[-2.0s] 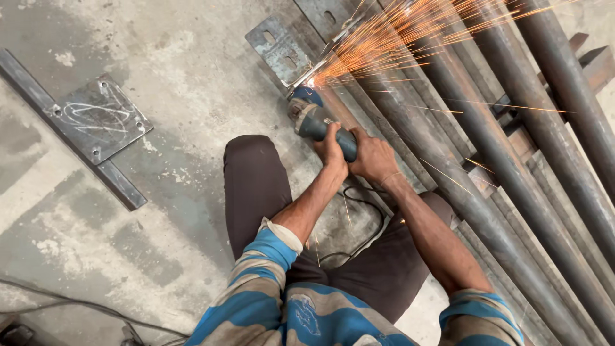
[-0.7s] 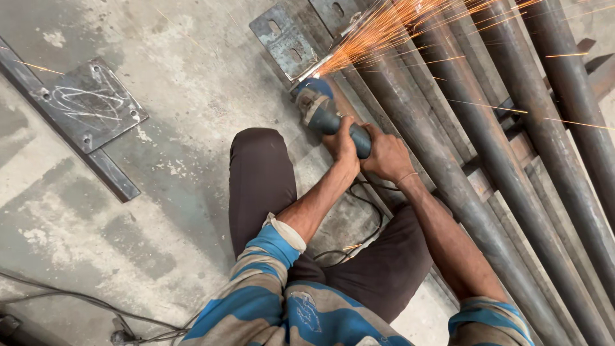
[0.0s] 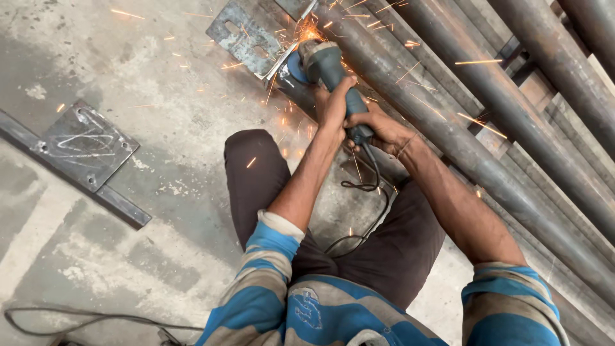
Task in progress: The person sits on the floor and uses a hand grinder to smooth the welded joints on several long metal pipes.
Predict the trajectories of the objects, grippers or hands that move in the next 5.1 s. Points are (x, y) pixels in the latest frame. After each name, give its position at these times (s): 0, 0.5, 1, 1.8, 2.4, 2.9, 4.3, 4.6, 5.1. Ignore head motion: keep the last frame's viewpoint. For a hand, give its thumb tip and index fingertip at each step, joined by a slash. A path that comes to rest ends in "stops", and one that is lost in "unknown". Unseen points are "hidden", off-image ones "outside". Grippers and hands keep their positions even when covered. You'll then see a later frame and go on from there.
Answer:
angle grinder with blue disc: (332, 77) (339, 75) (336, 78) (351, 85) (344, 77) (352, 87) (333, 99) (343, 74) (338, 64)
left hand: (353, 78)/(347, 80) (354, 75)/(350, 77) (356, 87)/(350, 85) (365, 88)/(358, 95) (366, 80)/(359, 85) (373, 90)/(350, 89) (359, 98)/(347, 97) (371, 79)/(364, 79) (363, 65)/(357, 66)
right hand: (349, 123)/(344, 108) (347, 113)/(343, 114) (349, 128)/(345, 122) (359, 117)/(349, 121) (360, 116)/(354, 120) (368, 138)/(363, 116) (368, 146)/(366, 121) (369, 132)/(369, 113) (362, 118)/(365, 100)

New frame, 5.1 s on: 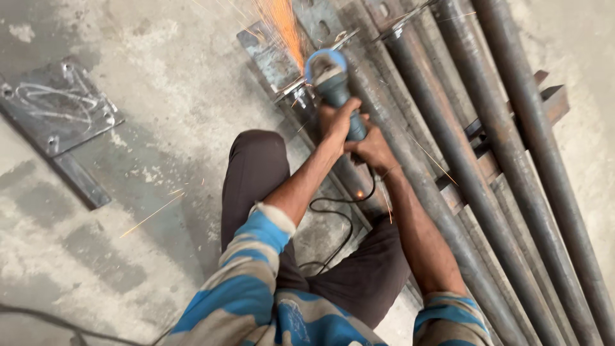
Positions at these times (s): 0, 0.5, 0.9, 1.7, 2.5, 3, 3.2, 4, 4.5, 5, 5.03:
angle grinder with blue disc: (333, 91) (342, 85) (337, 83) (339, 119) (344, 105) (332, 112) (322, 119) (301, 132) (318, 117) (341, 111) (343, 110)
left hand: (355, 100)/(348, 100) (361, 97)/(352, 96) (354, 91)/(350, 95) (363, 125)/(338, 123) (358, 107)/(353, 116) (352, 117)/(341, 121) (343, 129)/(321, 122) (318, 135)/(315, 135) (339, 126)/(327, 124) (359, 122)/(358, 129) (360, 122)/(359, 129)
right hand: (342, 145)/(347, 131) (343, 142)/(347, 128) (341, 139)/(346, 126) (349, 168)/(349, 162) (347, 144)/(344, 151) (335, 154)/(332, 154) (325, 171)/(326, 163) (325, 179)/(333, 148) (333, 172)/(339, 152) (347, 157)/(345, 158) (350, 156)/(347, 157)

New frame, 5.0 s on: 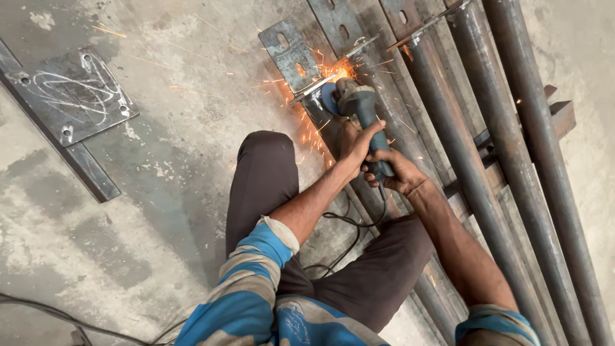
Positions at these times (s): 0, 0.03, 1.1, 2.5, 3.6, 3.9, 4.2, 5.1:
angle grinder with blue disc: (363, 111) (365, 111) (320, 137) (396, 139) (373, 139) (376, 128) (391, 119) (390, 119)
left hand: (382, 123)/(379, 129) (383, 122)/(380, 130) (345, 151)/(336, 146) (413, 161)/(405, 159) (391, 151)/(387, 155) (396, 149)/(391, 150) (411, 136)/(395, 132) (411, 131)/(403, 133)
right hand: (370, 157)/(366, 158) (372, 156)/(368, 157) (335, 191)/(339, 164) (382, 194)/(389, 170) (366, 191)/(381, 158) (372, 184)/(388, 152) (386, 170)/(404, 140) (392, 166)/(406, 140)

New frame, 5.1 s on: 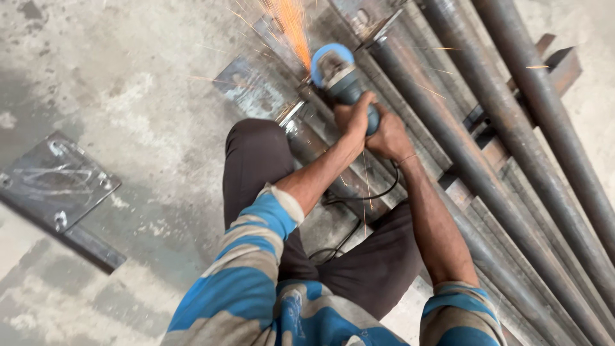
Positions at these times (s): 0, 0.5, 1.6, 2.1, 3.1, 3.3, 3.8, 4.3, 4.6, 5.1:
angle grinder with blue disc: (344, 86) (342, 87) (346, 71) (340, 79) (339, 84) (341, 84) (337, 84) (353, 64) (351, 66) (357, 59)
left hand: (369, 94)/(363, 99) (368, 90)/(367, 96) (374, 74)/(374, 82) (366, 78)/(360, 85) (365, 90)/(351, 90) (364, 92)/(346, 90) (362, 89)/(346, 88) (376, 76)/(370, 81) (373, 75)/(367, 80) (382, 70)/(378, 79)
right hand: (358, 134)/(366, 104) (356, 132)/(370, 102) (354, 119)/(369, 96) (353, 129)/(361, 101) (353, 133)/(366, 102) (355, 136)/(368, 103) (353, 136)/(362, 103) (355, 120)/(370, 96) (353, 121)/(371, 95) (360, 112)/(377, 95)

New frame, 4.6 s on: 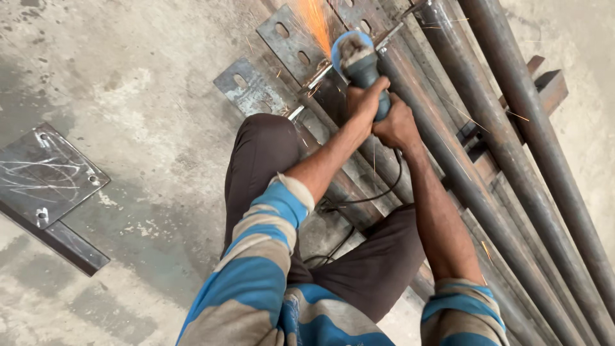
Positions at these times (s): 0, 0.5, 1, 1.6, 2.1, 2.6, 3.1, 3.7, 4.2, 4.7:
angle grinder with blue disc: (361, 70) (367, 65) (367, 66) (360, 62) (362, 72) (361, 70) (347, 78) (349, 79) (344, 84) (340, 69)
left hand: (382, 80)/(376, 85) (391, 76)/(386, 85) (389, 80)/(375, 78) (384, 79)/(374, 79) (387, 84)/(366, 83) (387, 83)/(373, 85) (372, 82)/(360, 85) (372, 86)/(357, 91) (370, 87)/(352, 89) (367, 74)/(366, 79)
right hand: (363, 124)/(380, 99) (368, 116)/(385, 101) (359, 115)/(378, 94) (360, 113)/(378, 92) (360, 122)/(379, 99) (363, 122)/(380, 101) (357, 126)/(372, 97) (360, 132)/(372, 102) (360, 134)/(372, 102) (356, 116)/(370, 88)

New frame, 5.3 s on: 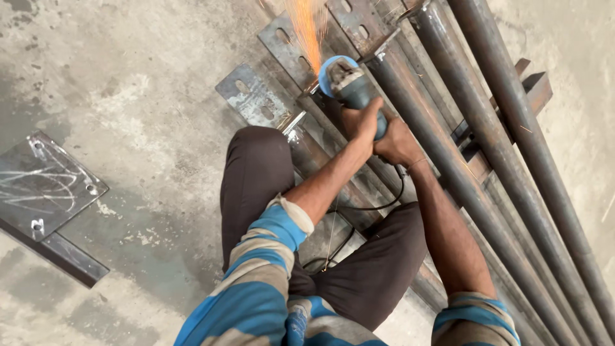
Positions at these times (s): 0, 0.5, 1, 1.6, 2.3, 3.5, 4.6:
angle grinder with blue disc: (354, 93) (372, 115) (295, 105) hidden hidden (351, 134) (339, 111)
left hand: (378, 97)/(369, 101) (394, 125)/(383, 129) (338, 132)/(342, 123) (353, 147)/(353, 136) (361, 164)/(361, 151) (370, 168)/(369, 152) (356, 134)/(348, 129)
right hand: (367, 141)/(375, 117) (364, 161)/(380, 149) (291, 169)/(298, 137) (294, 168)/(297, 136) (309, 158)/(316, 127) (313, 181)/(330, 154) (314, 158)/(330, 138)

